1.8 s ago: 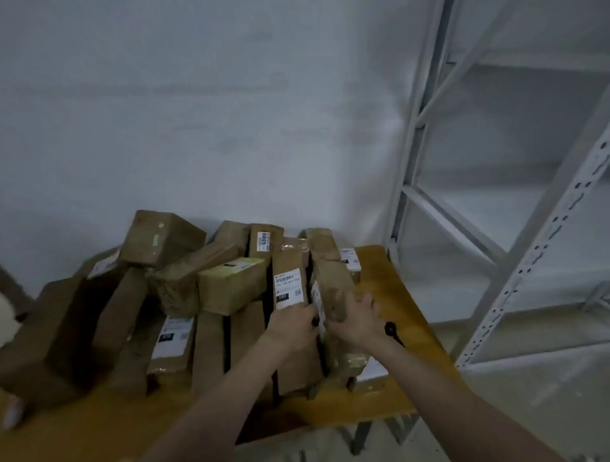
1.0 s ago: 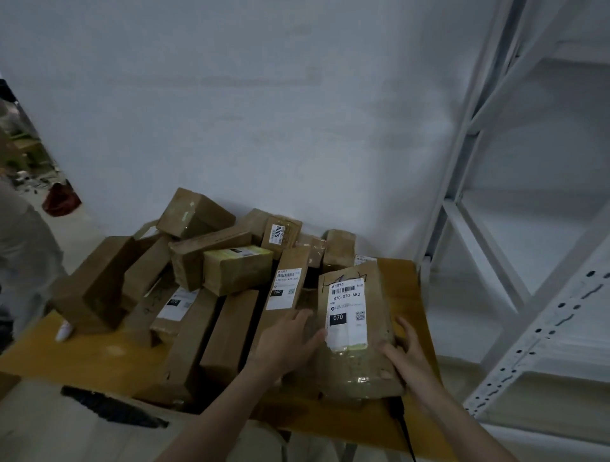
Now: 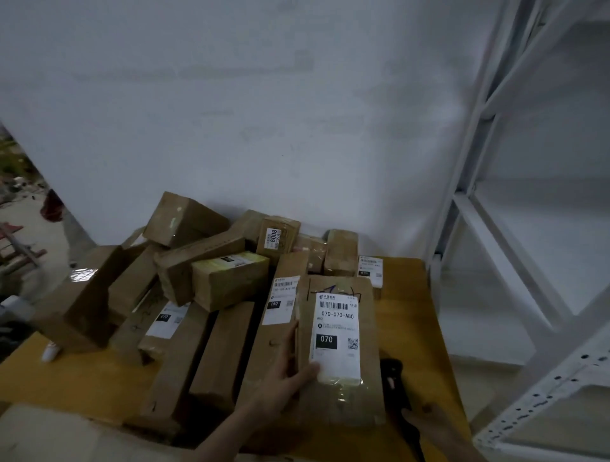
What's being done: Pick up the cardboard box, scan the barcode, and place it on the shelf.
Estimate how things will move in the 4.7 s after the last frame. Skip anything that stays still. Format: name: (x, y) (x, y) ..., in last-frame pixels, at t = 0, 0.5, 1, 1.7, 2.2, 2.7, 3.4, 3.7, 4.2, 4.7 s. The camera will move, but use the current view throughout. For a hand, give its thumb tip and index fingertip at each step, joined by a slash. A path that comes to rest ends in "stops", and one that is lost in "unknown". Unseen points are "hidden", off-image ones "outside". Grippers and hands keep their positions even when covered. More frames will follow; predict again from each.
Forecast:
taped cardboard box with 070 label: (339, 351) (323, 356) (342, 313) (362, 310) (353, 309) hidden hidden hidden outside (600, 269)
black handheld barcode scanner: (397, 395) (389, 381) (417, 371) (403, 371) (435, 371) (428, 394) (419, 421) (416, 431) stops
left hand: (325, 364)/(300, 319) (305, 367)/(280, 321) (327, 342)/(294, 292) (350, 343)/(316, 288) (323, 338)/(296, 283) unknown
right hand: (388, 413)/(413, 413) (380, 393)/(388, 391) (388, 375)/(390, 360) (373, 368)/(381, 343) (421, 372)/(426, 359) unknown

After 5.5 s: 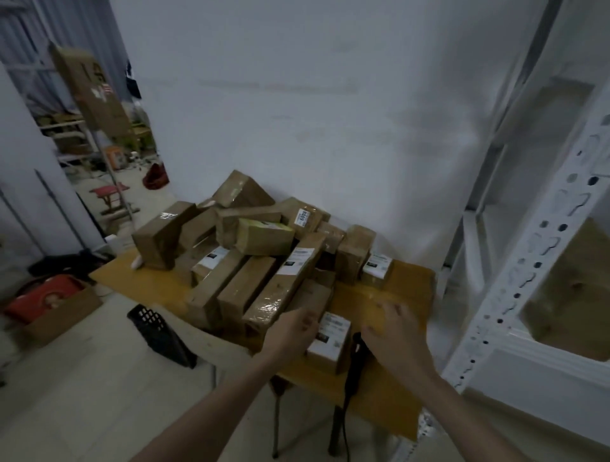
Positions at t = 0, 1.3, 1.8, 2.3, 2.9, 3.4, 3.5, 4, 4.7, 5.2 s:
small box with white 070 label: (330, 341) (344, 314) (360, 320) (348, 315) (317, 293) (336, 288) (341, 289) (371, 311) (373, 326) (329, 284)
black handheld barcode scanner: (356, 360) (356, 360) (356, 360) (356, 360) (361, 360) (385, 331) (390, 320) (397, 348) (414, 364) (381, 368)
left hand: (320, 320)/(319, 318) (322, 308)/(318, 303) (348, 321)/(345, 305) (339, 316)/(332, 298) (305, 291)/(303, 274) (326, 288)/(321, 269) (332, 291)/(326, 266) (367, 321)/(356, 290) (372, 338)/(355, 301) (323, 288)/(314, 263)
right hand: (363, 320)/(373, 298) (315, 327)/(348, 305) (330, 338)/(365, 308) (340, 333)/(370, 316) (350, 349)/(350, 355) (374, 324)/(373, 331) (378, 313)/(375, 322) (380, 337)/(382, 346) (397, 348)/(397, 365) (375, 361)/(375, 369)

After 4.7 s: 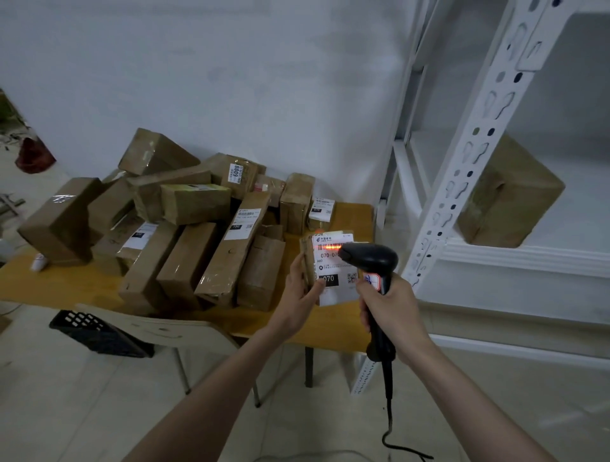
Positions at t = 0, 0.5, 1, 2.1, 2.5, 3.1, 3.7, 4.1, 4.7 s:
small box with white 070 label: (331, 267) (279, 236) (302, 229) outside (587, 215) (588, 205) hidden hidden hidden
black handheld barcode scanner: (376, 291) (341, 303) (336, 303) stops
left hand: (332, 278)/(310, 247) (275, 241)/(259, 219) (291, 233)/(281, 210) outside/(604, 249) (569, 229)/(556, 250) (502, 252)/(478, 247) (250, 273)/(241, 272) (194, 268)/(193, 265) (219, 267)/(218, 264)
right hand: (358, 280)/(360, 296) (335, 299)/(337, 305) (333, 279)/(348, 281) outside (608, 200)/(584, 201) (607, 208)/(609, 190) (291, 286)/(294, 275) (219, 261)/(228, 263) (238, 264)/(238, 263)

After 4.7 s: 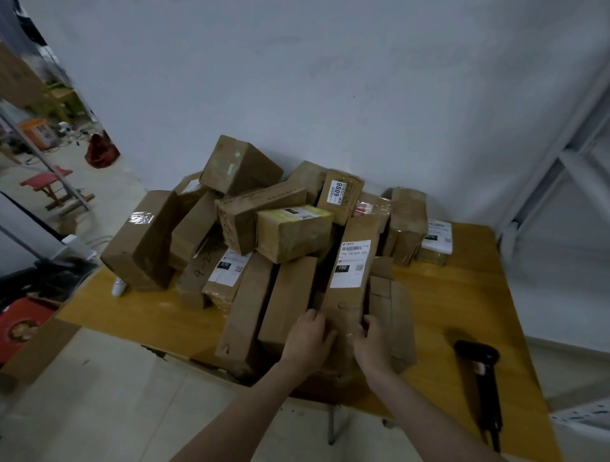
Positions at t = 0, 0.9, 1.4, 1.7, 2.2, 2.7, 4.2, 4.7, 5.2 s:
long cardboard box with 150 label: (347, 291) (383, 281) (445, 287) (434, 303) (427, 329) (465, 300) (418, 301) (564, 398) outside
black handheld barcode scanner: (482, 379) (482, 379) (482, 379) (486, 380) (480, 380) (582, 387) (471, 365) (472, 368) (473, 371)
left hand: (333, 325)/(328, 317) (375, 314)/(363, 303) (467, 331)/(442, 329) (447, 359)/(426, 338) (448, 408)/(399, 353) (471, 392)/(429, 333) (439, 376)/(388, 322) unknown
right hand: (358, 323)/(355, 319) (404, 312)/(399, 302) (503, 319)/(477, 309) (493, 382)/(495, 394) (477, 374)/(475, 377) (557, 399)/(569, 390) (461, 367)/(466, 369) unknown

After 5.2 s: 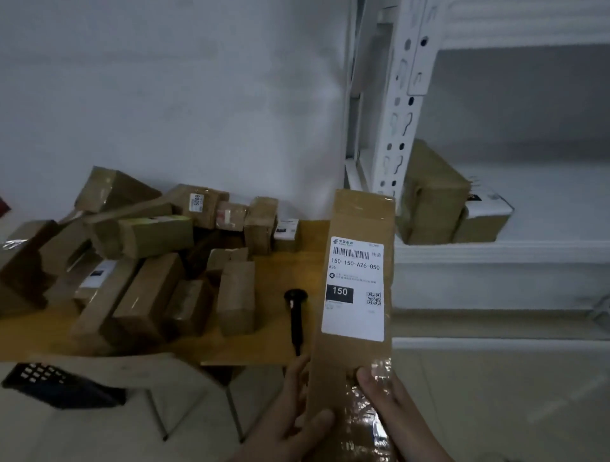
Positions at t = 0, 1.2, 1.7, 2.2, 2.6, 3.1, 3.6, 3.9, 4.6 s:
long cardboard box with 150 label: (353, 324) (591, 256) (514, 199) (493, 177) hidden hidden hidden hidden hidden
cardboard box marked 4-1: (236, 297) (236, 297) (236, 297) (236, 297) (236, 297) (242, 294) (245, 290) (255, 284) (265, 290)
left hand: (345, 397)/(312, 337) (567, 257)/(548, 236) (518, 244)/(510, 239) (384, 308)/(378, 302) (255, 313)/(253, 315) (210, 295)/(218, 291) (221, 290)/(220, 287) (229, 276)/(224, 279) (246, 287)/(235, 279)
right hand: (356, 375)/(356, 364) (603, 241)/(584, 249) (523, 180)/(520, 198) (509, 157)/(500, 151) (311, 301)/(306, 288) (217, 287)/(246, 272) (231, 284)/(263, 268) (249, 273)/(275, 263) (279, 272)/(285, 278)

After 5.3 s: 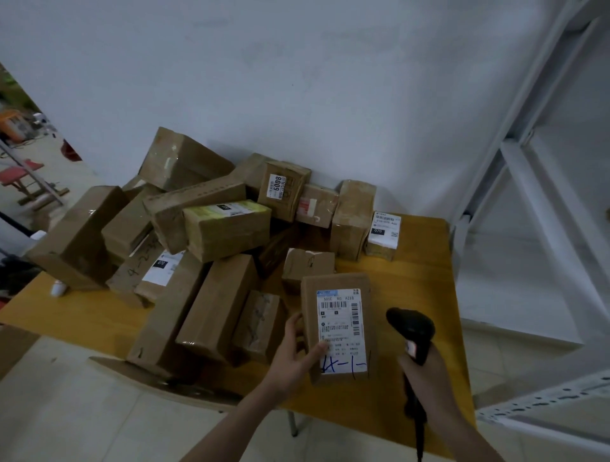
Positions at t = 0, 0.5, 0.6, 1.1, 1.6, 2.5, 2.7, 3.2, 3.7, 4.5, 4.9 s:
cardboard box marked 4-1: (339, 328) (358, 320) (360, 323) (359, 329) (390, 351) (399, 342) (449, 374) outside hidden outside outside
black handheld barcode scanner: (414, 352) (399, 368) (399, 372) (417, 384) (486, 412) (437, 383) stops
left hand: (331, 342)/(304, 308) (355, 337)/(325, 299) (356, 339)/(325, 300) (354, 349)/(325, 307) (373, 378)/(344, 309) (385, 367)/(350, 308) (430, 391)/(384, 318) outside unknown
right hand: (399, 361)/(400, 358) (372, 384)/(376, 366) (372, 384)/(377, 366) (392, 399)/(398, 390) (463, 410)/(475, 402) (427, 344)/(434, 336) (551, 419)/(499, 331) unknown

